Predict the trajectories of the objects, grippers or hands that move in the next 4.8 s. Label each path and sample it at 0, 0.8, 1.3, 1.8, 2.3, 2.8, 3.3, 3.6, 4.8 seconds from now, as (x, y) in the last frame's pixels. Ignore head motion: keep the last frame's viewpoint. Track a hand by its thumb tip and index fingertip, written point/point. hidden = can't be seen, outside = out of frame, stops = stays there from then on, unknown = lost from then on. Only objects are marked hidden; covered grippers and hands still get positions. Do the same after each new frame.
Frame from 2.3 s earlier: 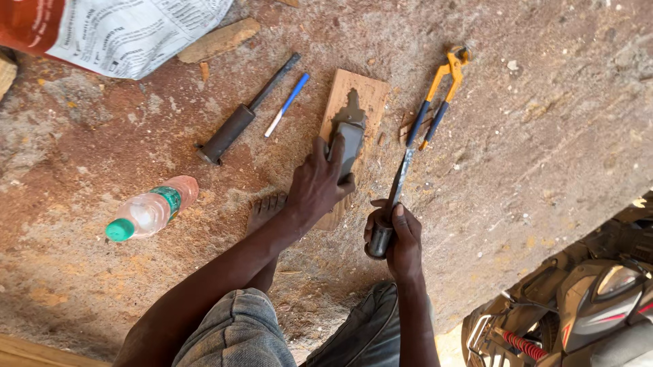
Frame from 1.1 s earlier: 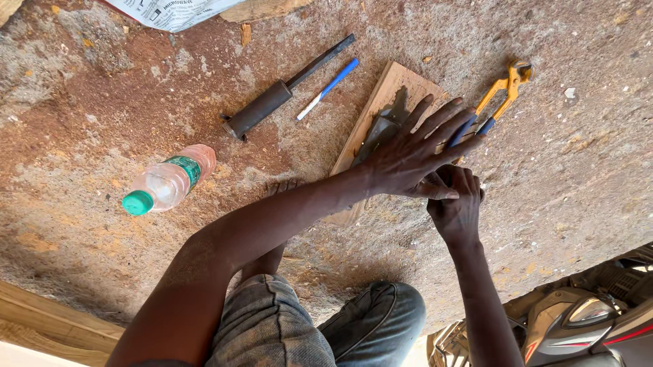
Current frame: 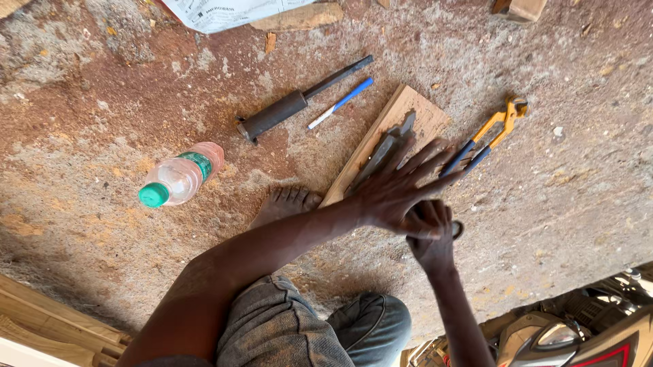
metal chisel with dark round handle: (449, 226) (464, 219) (462, 217) (464, 220) (464, 212) (439, 230) (440, 232) (447, 225) (458, 208)
left hand: (439, 240)/(466, 170) (456, 226)/(485, 151) (458, 226)/(497, 158) (463, 220)/(498, 152) (469, 221)/(495, 145) (448, 244)/(474, 159) (446, 251)/(486, 170) (451, 242)/(483, 163) (483, 215)/(521, 125)
right hand: (409, 213)/(407, 209) (425, 203)/(424, 197) (429, 203)/(425, 187) (430, 212)/(430, 199) (426, 207)/(429, 198) (398, 217)/(408, 203) (398, 209)/(405, 201) (405, 196)/(412, 189) (418, 193)/(418, 187)

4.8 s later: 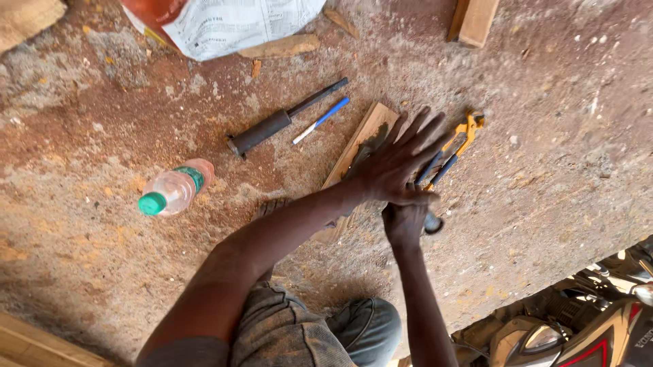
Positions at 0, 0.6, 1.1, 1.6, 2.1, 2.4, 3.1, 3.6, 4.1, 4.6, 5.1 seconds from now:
metal chisel with dark round handle: (425, 216) (423, 225) (419, 229) (411, 244) (403, 252) (428, 216) (407, 246) (412, 242) (416, 203) (346, 261) (347, 253)
left hand: (446, 217)/(467, 136) (432, 229)/(450, 152) (417, 232)/(434, 161) (418, 251)/(438, 176) (411, 259)/(440, 186) (436, 223)/(463, 150) (418, 255)/(439, 178) (416, 259)/(444, 183) (440, 168)/(433, 99) (363, 229)/(360, 221) (325, 191)/(356, 195)
right hand: (390, 207)/(390, 201) (386, 212)/(386, 199) (383, 210)/(380, 207) (376, 220)/(374, 213) (367, 226)/(368, 220) (390, 203)/(387, 193) (372, 221)/(373, 218) (368, 226)/(372, 220) (418, 193)/(419, 175) (361, 253)/(342, 243) (351, 251)/(341, 231)

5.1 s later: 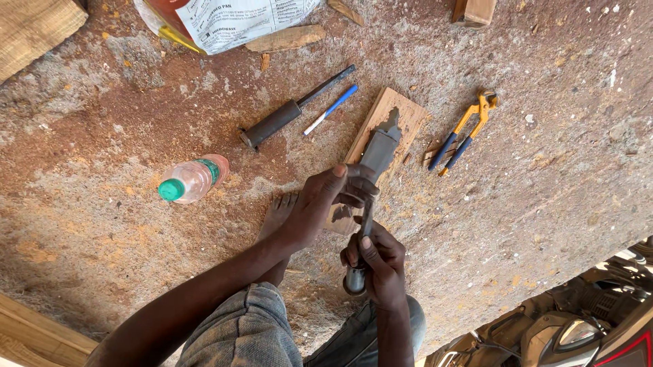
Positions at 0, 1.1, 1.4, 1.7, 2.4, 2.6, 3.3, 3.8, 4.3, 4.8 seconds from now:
metal chisel with dark round handle: (363, 239) (356, 238) (355, 238) (347, 246) (365, 227) (369, 235) (351, 231) (355, 224) (365, 196) (362, 189)
plastic water bottle with green cap: (196, 177) (196, 177) (196, 177) (196, 177) (196, 177) (196, 177) (196, 177) (302, 240) (329, 248) (336, 251)
left hand: (337, 173)/(369, 178) (367, 205)/(374, 196) (361, 195)/(368, 198) (354, 174)/(356, 193) (320, 195)/(319, 165) (289, 204)/(294, 193) (229, 188)/(176, 135) (318, 258)/(303, 192) (346, 228)/(343, 247) (349, 224)/(350, 253)
right hand: (367, 238)/(356, 219) (364, 231)/(344, 226) (362, 233)/(339, 231) (357, 236)/(332, 236) (376, 214)/(356, 213) (385, 218)/(363, 222) (364, 209)/(339, 213) (365, 196)/(348, 202) (365, 201)/(357, 190) (361, 205)/(365, 179)

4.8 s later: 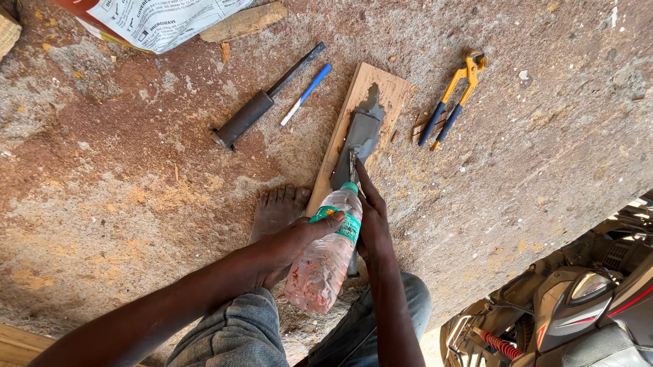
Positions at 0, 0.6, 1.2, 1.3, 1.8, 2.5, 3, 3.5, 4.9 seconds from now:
metal chisel with dark round handle: (353, 173) (350, 168) (350, 168) (350, 167) (353, 172) (364, 215) (363, 223) (356, 224) (337, 206)
plastic water bottle with green cap: (326, 246) (333, 237) (332, 236) (333, 236) (333, 242) (316, 200) (173, 182) (177, 197) (176, 196)
left hand: (340, 214)/(345, 242) (340, 208)/(350, 231) (340, 204)/(352, 230) (340, 205)/(353, 228) (341, 210)/(352, 237) (328, 217)/(320, 168) (207, 175)/(151, 145) (212, 199)/(153, 171) (337, 194)/(352, 181)
right hand: (353, 190)/(355, 162) (350, 198)/(354, 167) (349, 198)/(355, 166) (350, 198)/(355, 166) (350, 194)/(357, 162) (372, 188)/(356, 190) (375, 209)/(356, 209) (368, 211)/(347, 210) (326, 208)/(330, 205)

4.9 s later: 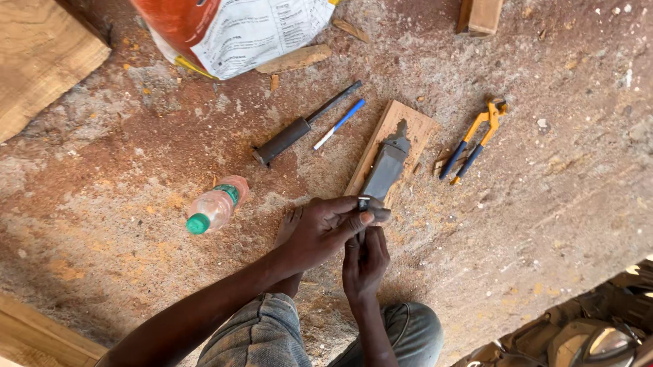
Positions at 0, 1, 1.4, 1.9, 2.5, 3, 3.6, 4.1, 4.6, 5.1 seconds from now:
metal chisel with dark round handle: (362, 228) (433, 221) hidden hidden hidden hidden hidden hidden hidden hidden
left hand: (366, 217)/(380, 206) (422, 227)/(442, 194) (466, 213)/(470, 148) (465, 218)/(471, 143) (469, 209)/(476, 138) (469, 210)/(476, 138) (454, 231)/(464, 159) (475, 208)/(484, 140) (470, 209)/(476, 137) (477, 208)/(487, 129)
right hand: (350, 230)/(354, 228) (419, 209)/(428, 208) (425, 204)/(433, 188) (419, 197)/(424, 189) (426, 188)/(431, 187) (427, 190)/(432, 187) (417, 203)/(424, 198) (431, 192)/(437, 184) (428, 195)/(435, 195) (435, 195)/(441, 198)

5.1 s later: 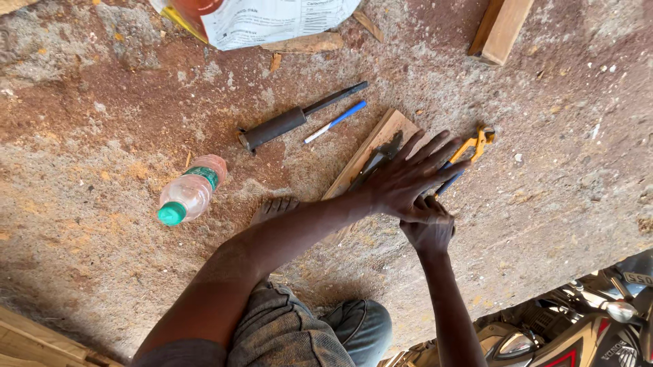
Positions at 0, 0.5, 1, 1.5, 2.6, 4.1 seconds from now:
metal chisel with dark round handle: hidden hidden (399, 229) (345, 247) (362, 236) (361, 240)
left hand: (450, 231)/(476, 158) (454, 225)/(482, 154) (390, 196)/(398, 165) (361, 206)/(361, 197) (353, 201)/(361, 209) (356, 202)/(361, 215)
right hand: (408, 204)/(413, 208) (412, 198)/(416, 195) (407, 224)/(375, 238) (356, 240)/(323, 260) (356, 235)/(355, 253) (356, 239)/(353, 255)

